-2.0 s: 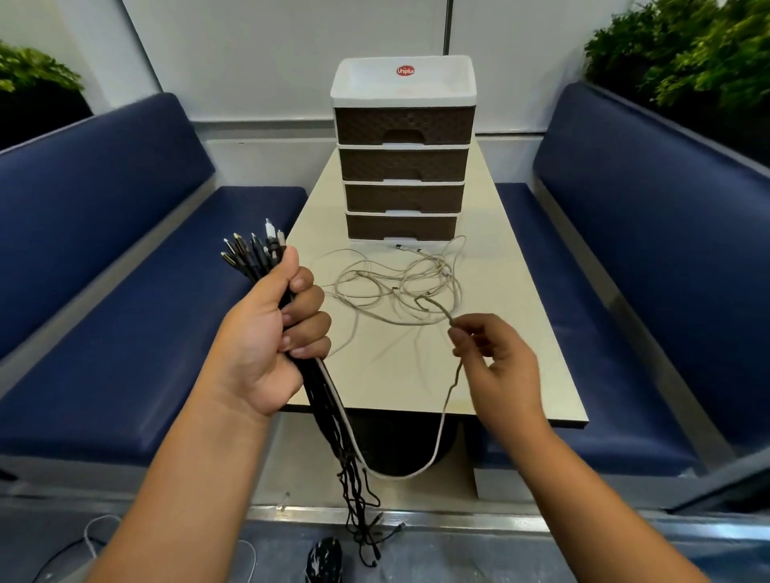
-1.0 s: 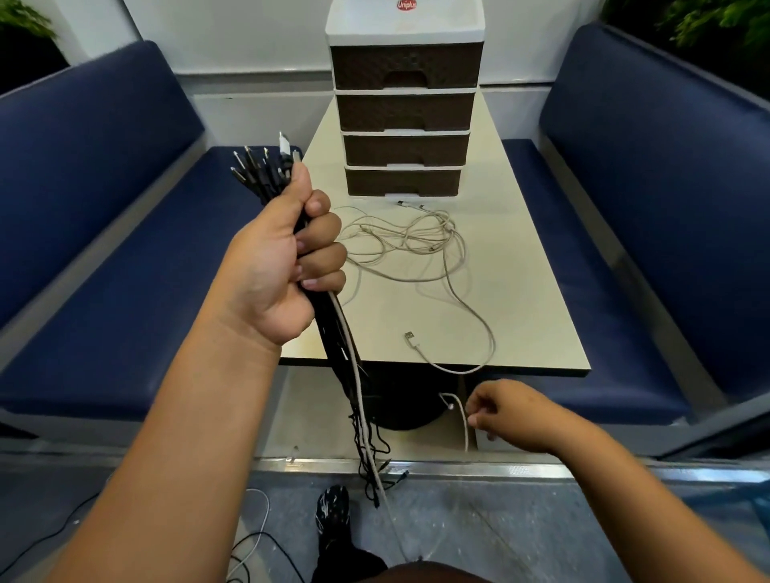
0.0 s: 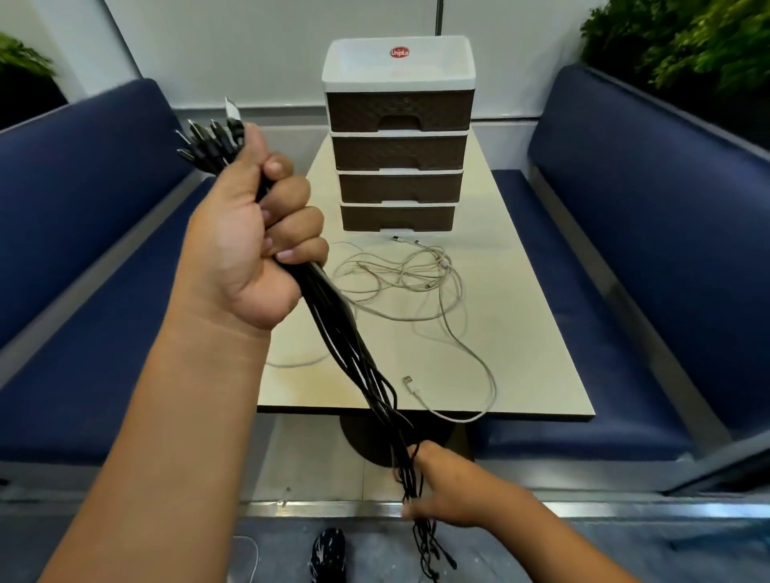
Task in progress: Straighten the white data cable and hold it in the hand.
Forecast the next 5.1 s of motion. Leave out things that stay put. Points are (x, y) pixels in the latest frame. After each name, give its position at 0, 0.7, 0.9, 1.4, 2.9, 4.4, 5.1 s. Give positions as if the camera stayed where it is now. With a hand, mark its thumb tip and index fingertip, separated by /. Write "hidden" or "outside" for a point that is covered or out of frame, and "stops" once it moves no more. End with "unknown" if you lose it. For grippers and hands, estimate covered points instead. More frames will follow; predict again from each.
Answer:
bundle of mostly black data cables: (333, 319) (304, 285) (306, 285) (311, 281) (281, 246) (296, 249) (302, 306)
white data cable: (457, 340) (424, 309) (401, 274) (377, 202) (377, 59) (139, 286) (388, 515)
left hand: (257, 129)/(277, 178) (281, 167)/(286, 192) (290, 176)/(305, 201) (332, 174)/(342, 209) (243, 129)/(254, 160) (294, 102)/(330, 122) (261, 111)/(261, 166)
right hand: (403, 498)/(399, 468) (455, 325)/(448, 332) (447, 255)/(420, 250) (320, 240)/(305, 240) outside (357, 168)/(351, 171) (466, 348)/(466, 357)

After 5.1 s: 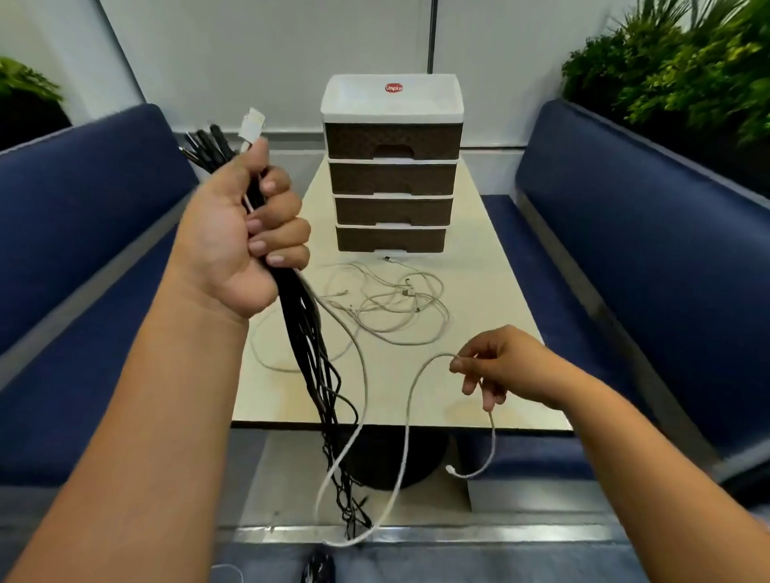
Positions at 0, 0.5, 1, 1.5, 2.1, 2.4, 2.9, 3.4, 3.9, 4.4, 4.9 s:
bundle of mostly black data cables: (301, 319) (369, 338) (383, 310) (375, 302) (379, 307) (315, 301) (292, 286) (291, 271) (286, 264) (304, 252) (284, 246)
white data cable: (379, 519) (453, 440) (457, 453) (455, 437) (406, 425) (391, 412) (345, 351) (330, 316) (326, 306) hidden hidden
white data cable: (403, 343) (403, 343) (403, 343) (403, 343) (403, 343) (403, 343) (403, 343) (402, 354) (382, 302) (326, 227) (330, 302)
left hand: (268, 142)/(267, 191) (362, 136)/(356, 199) (352, 56)/(354, 125) (317, 48)/(328, 113) (349, 102)/(349, 161) (234, 76)/(235, 131) (254, 133)/(252, 170) (283, 155)/(277, 183) (285, 166)/(281, 185) (314, 156)/(329, 195) (262, 149)/(263, 178)
right hand: (455, 362)/(455, 371) (407, 384)/(408, 363) (392, 386)/(417, 429) (457, 488)/(449, 435) (344, 401)/(385, 414) (346, 470)/(381, 472) (395, 465)/(374, 449) (439, 313)/(453, 317) (456, 229)/(445, 233) (316, 206)/(310, 216) (310, 296)/(330, 323)

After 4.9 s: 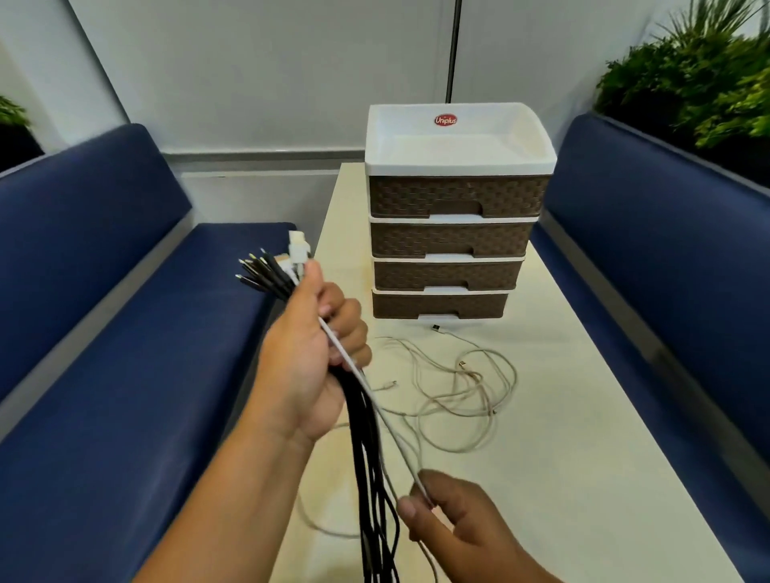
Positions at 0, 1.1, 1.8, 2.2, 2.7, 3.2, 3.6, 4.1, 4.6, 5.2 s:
bundle of mostly black data cables: (363, 433) (395, 547) outside outside outside outside outside (398, 496) (371, 481) (406, 488)
white data cable: (419, 481) outside outside outside hidden hidden hidden hidden hidden hidden
white data cable: (455, 421) (455, 421) (455, 421) (455, 421) (455, 421) (455, 421) (455, 421) (450, 426) (459, 410) (409, 388)
left hand: (315, 259)/(324, 315) (310, 294)/(327, 375) (488, 493)/outside unknown
right hand: (401, 498)/(424, 521) (620, 558)/outside outside outside outside outside outside (488, 411)/(496, 422) (550, 341)/(546, 346) (400, 420)/(410, 430)

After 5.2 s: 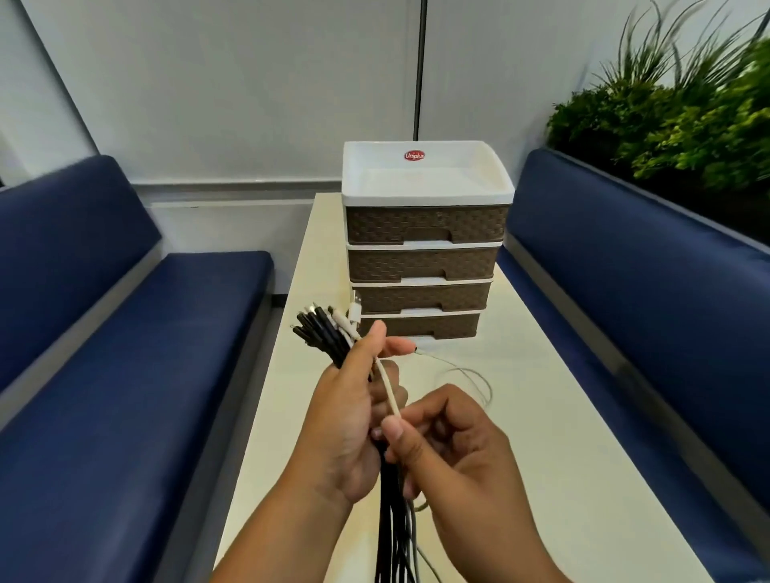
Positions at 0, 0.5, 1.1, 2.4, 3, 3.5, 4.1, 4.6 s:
bundle of mostly black data cables: (393, 499) (353, 474) (337, 483) (427, 574) outside outside outside outside
white data cable: (392, 403) (391, 559) (438, 558) outside outside outside outside outside
thin white data cable: (463, 373) (463, 373) (433, 404) (457, 413) (567, 509) outside outside outside
left hand: (385, 324)/(411, 351) (284, 303)/(295, 356) (281, 310)/(291, 353) (395, 344)/(393, 411) (652, 549)/outside outside (466, 345)/(536, 519) (469, 422)/outside
right hand: (385, 431)/(395, 441) (414, 542)/outside (389, 443)/(387, 445) (565, 369)/(535, 356) outside outside outside outside

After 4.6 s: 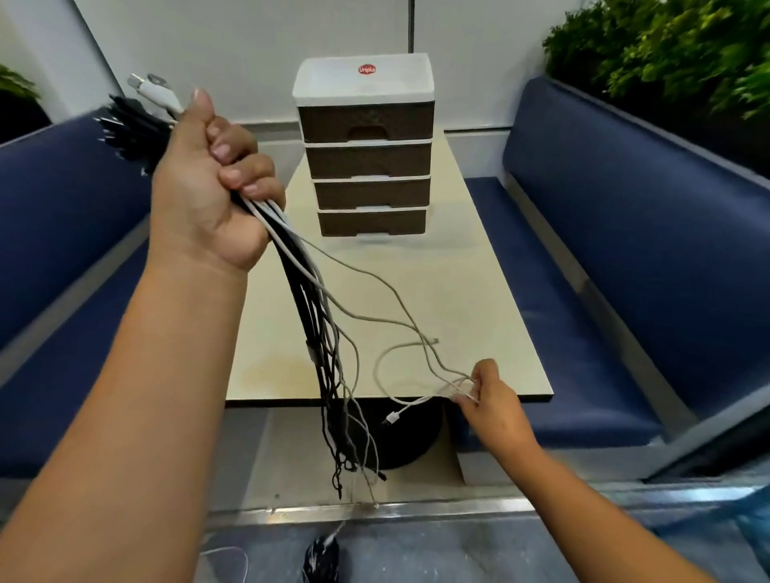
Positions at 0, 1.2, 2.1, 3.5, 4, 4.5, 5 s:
bundle of mostly black data cables: (307, 295) (266, 261) (268, 263) (296, 268) (297, 270) (305, 278) (318, 288)
white data cable: (415, 337) (372, 314) (386, 333) (402, 313) (414, 311) (420, 314) (426, 350)
thin white data cable: (443, 367) (436, 131) (431, 182) (363, 340) (338, 331) (342, 340) hidden
left hand: (211, 95)/(218, 137) (194, 65)/(190, 100) (201, 77)/(196, 108) (238, 85)/(235, 120) (250, 88)/(244, 122) (257, 96)/(253, 128) (268, 93)/(267, 132)
right hand: (455, 394)/(469, 381) (447, 116)/(446, 145) (485, 171)/(477, 179) (427, 440)/(426, 440) (448, 371)/(449, 365) (577, 189)/(557, 205) (411, 469)/(414, 477)

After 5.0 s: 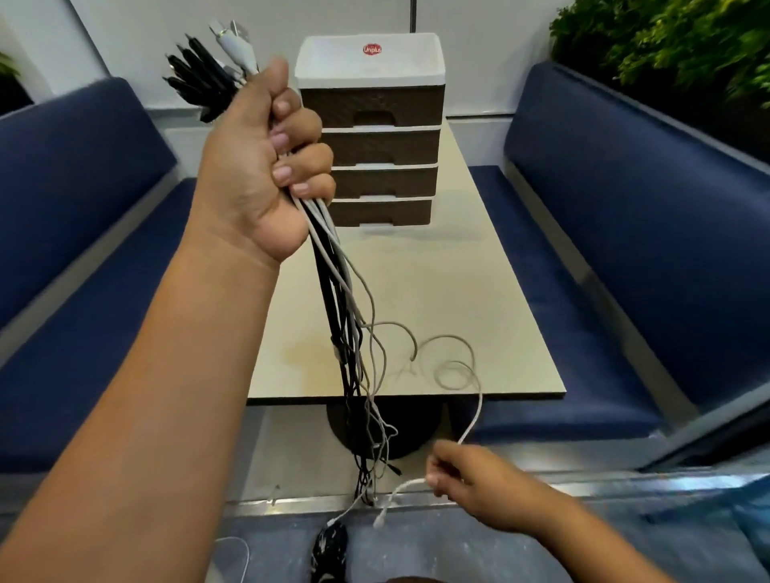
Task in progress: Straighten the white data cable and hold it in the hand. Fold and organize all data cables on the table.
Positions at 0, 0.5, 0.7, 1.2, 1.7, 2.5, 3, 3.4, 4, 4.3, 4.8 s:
bundle of mostly black data cables: (337, 288) (355, 290) (340, 287) (375, 296) (331, 269) (304, 306) (301, 327) (323, 331) (359, 311) (375, 305) (379, 300)
white data cable: (451, 355) (437, 384) (413, 436) hidden hidden hidden hidden hidden hidden hidden hidden
left hand: (285, 70)/(285, 115) (309, 26)/(307, 77) (273, 26)/(275, 76) (324, 48)/(323, 96) (182, 87)/(185, 109) (173, 292)/(170, 303) (194, 342)/(197, 341) (170, 323)/(170, 356) (348, 327)/(351, 311) (370, 289)/(354, 311) (367, 284)/(352, 308)
right hand: (427, 473)/(430, 481) (377, 393)/(382, 400) (393, 468)/(402, 475) (382, 341)/(382, 273) (441, 424)/(461, 427) (405, 309)/(417, 311) (385, 313)/(386, 315) (388, 315)/(390, 313) (386, 317)/(395, 318) (384, 306)/(393, 309) (480, 353)/(476, 347)

